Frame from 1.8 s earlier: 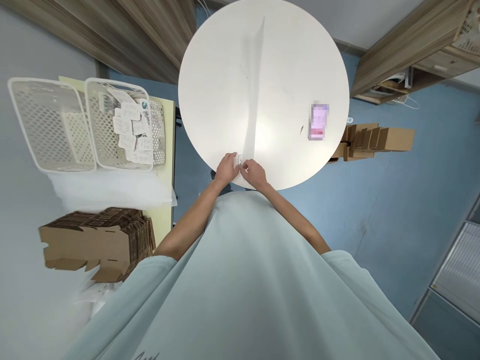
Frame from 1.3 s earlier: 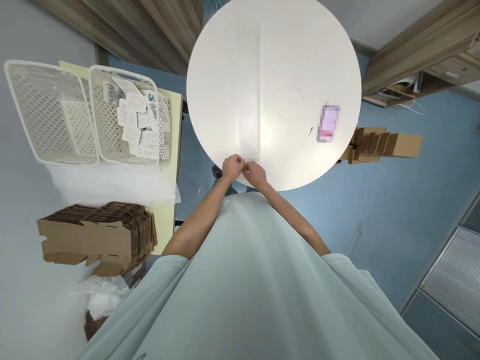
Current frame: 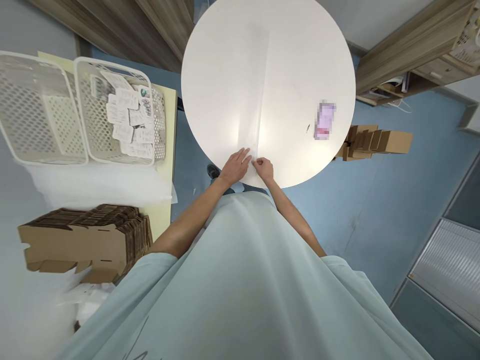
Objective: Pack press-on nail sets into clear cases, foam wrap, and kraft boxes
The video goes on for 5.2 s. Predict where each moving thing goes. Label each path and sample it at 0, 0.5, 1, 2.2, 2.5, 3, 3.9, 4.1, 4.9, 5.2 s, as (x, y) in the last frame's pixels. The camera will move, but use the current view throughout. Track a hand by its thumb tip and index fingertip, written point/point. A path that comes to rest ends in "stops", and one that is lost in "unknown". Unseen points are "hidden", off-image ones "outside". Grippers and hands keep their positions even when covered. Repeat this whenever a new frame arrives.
white foam wrap sheet: (253, 98) (256, 99) (241, 102) (231, 95) (242, 110) (246, 117) (245, 122) (243, 136) (238, 132) (238, 129)
left hand: (246, 165)/(252, 156) (245, 173)/(253, 158) (243, 172)/(250, 160) (237, 148)/(242, 139) (241, 163)/(242, 150) (239, 161)/(238, 160) (241, 163)/(244, 152) (241, 178)/(243, 162) (237, 155)/(231, 147) (237, 157)/(241, 144)
right hand: (253, 161)/(255, 161) (253, 160)/(255, 162) (262, 165)/(251, 157) (249, 147)/(243, 140) (250, 164)/(245, 151) (249, 161)/(249, 157) (248, 165)/(244, 153) (246, 176)/(243, 164) (247, 150)/(248, 141) (245, 159)/(240, 146)

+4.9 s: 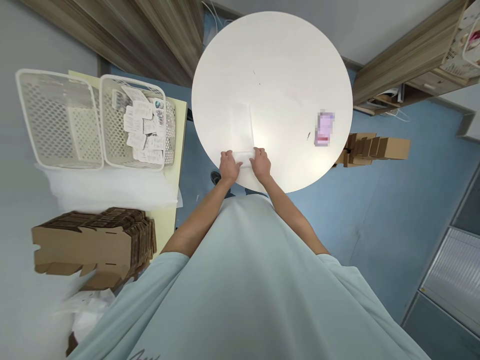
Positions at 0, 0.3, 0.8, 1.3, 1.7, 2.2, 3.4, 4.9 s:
white foam wrap sheet: (242, 139) (243, 136) (246, 150) (245, 145) (245, 143) (243, 161) (238, 156) (221, 157)
left hand: (241, 161)/(236, 153) (242, 162)/(245, 150) (243, 180)/(243, 163) (238, 160)/(236, 165) (238, 156)/(233, 144) (242, 183)/(243, 169) (234, 166)/(229, 164) (98, 220)/(99, 207)
right hand: (251, 156)/(252, 148) (249, 164)/(245, 153) (247, 179)/(246, 166) (248, 157)/(250, 154) (249, 153)/(251, 143) (250, 180)/(247, 169) (247, 162)/(246, 161) (151, 178)/(152, 174)

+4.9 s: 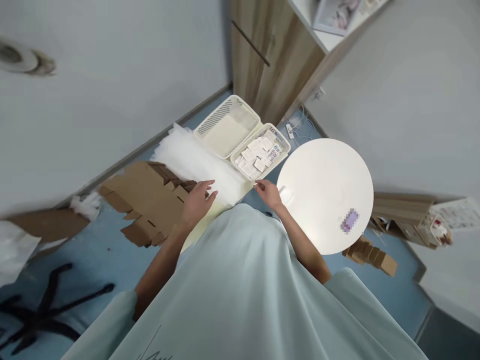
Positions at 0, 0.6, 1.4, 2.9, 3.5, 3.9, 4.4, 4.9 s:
kraft cardboard mailer box: (144, 198) (144, 198) (150, 198) (305, 174) (310, 211) (308, 211) (303, 211) (303, 211)
left hand: (216, 192)/(216, 183) (185, 222)/(186, 217) (175, 213)/(182, 213) (307, 202)/(311, 201) (305, 228)/(304, 231) (291, 223)/(297, 215) (288, 216)/(291, 217) (290, 213)/(296, 205)
right hand: (255, 186)/(253, 183) (198, 200)/(196, 198) (200, 212)/(192, 209) (340, 200)/(334, 205) (319, 233)/(316, 235) (325, 224)/(329, 218) (307, 221)/(316, 211) (299, 231)/(313, 215)

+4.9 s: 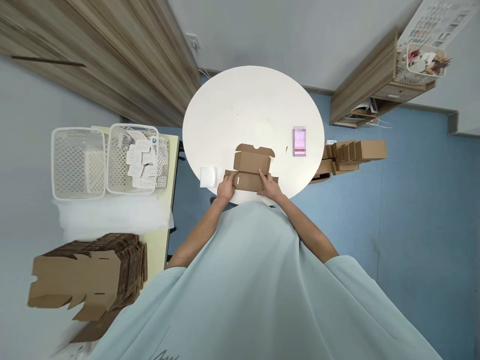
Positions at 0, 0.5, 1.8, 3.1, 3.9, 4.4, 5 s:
white foam wrap sheet: (209, 177) (209, 177) (209, 177) (209, 177) (210, 177) (240, 179) (249, 179)
left hand: (231, 186)/(236, 173) (226, 183)/(226, 181) (236, 183)/(237, 183) (238, 184)/(238, 183) (212, 179)/(204, 177) (237, 181)/(233, 178) (247, 181)/(243, 178)
right hand: (258, 194)/(258, 169) (258, 194)/(258, 169) (275, 183)/(277, 183) (265, 180)/(267, 182) (264, 186)/(267, 189) (251, 177)/(251, 183) (256, 184)/(253, 187)

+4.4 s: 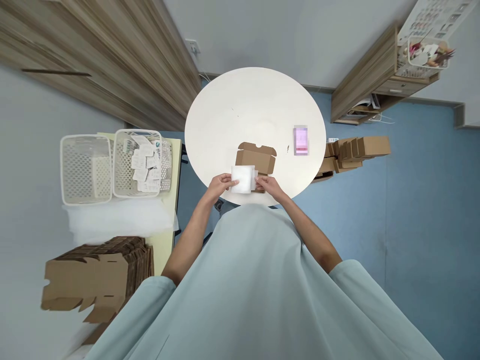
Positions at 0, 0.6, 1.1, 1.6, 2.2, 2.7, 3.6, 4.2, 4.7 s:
white foam wrap sheet: (242, 179) (251, 179) (255, 178) (255, 178) (255, 178) hidden hidden hidden hidden
kraft cardboard mailer box: (255, 165) (255, 165) (256, 168) (255, 168) (255, 167) (256, 171) (256, 177) (255, 177) (259, 181)
left hand: (239, 182)/(236, 178) (249, 181)/(245, 178) (244, 170)/(242, 166) (246, 157)/(235, 146) (246, 167)/(239, 152) (242, 182)/(241, 168) (243, 188)/(243, 182) (244, 186)/(244, 183) (244, 179)/(243, 180)
right hand: (253, 177)/(253, 183) (258, 184)/(255, 187) (266, 177)/(266, 182) (269, 161)/(275, 155) (269, 167)/(274, 153) (269, 184)/(270, 169) (271, 188)/(269, 185) (270, 187)/(268, 182) (271, 178)/(271, 181)

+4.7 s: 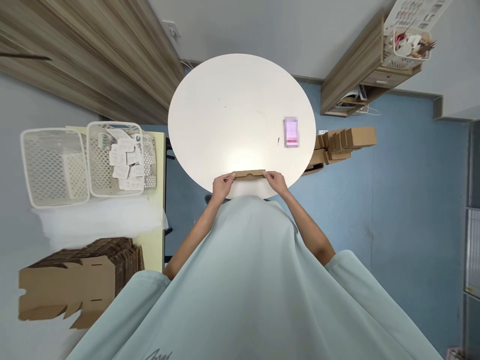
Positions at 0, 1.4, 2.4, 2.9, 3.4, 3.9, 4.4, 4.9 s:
kraft cardboard mailer box: (250, 175) (250, 178) (298, 200) (338, 168) (372, 129) (367, 128) (363, 129) (371, 129)
left hand: (234, 174)/(234, 174) (237, 185)/(235, 179) (284, 209)/(280, 203) (325, 178)/(316, 172) (356, 141)/(352, 134) (351, 139)/(349, 134) (349, 141)/(346, 138) (345, 139)/(343, 137)
right hand: (263, 172)/(262, 175) (265, 179)/(262, 173) (312, 209)/(308, 201) (355, 174)/(346, 171) (387, 137)/(375, 139) (381, 131)/(371, 136) unknown

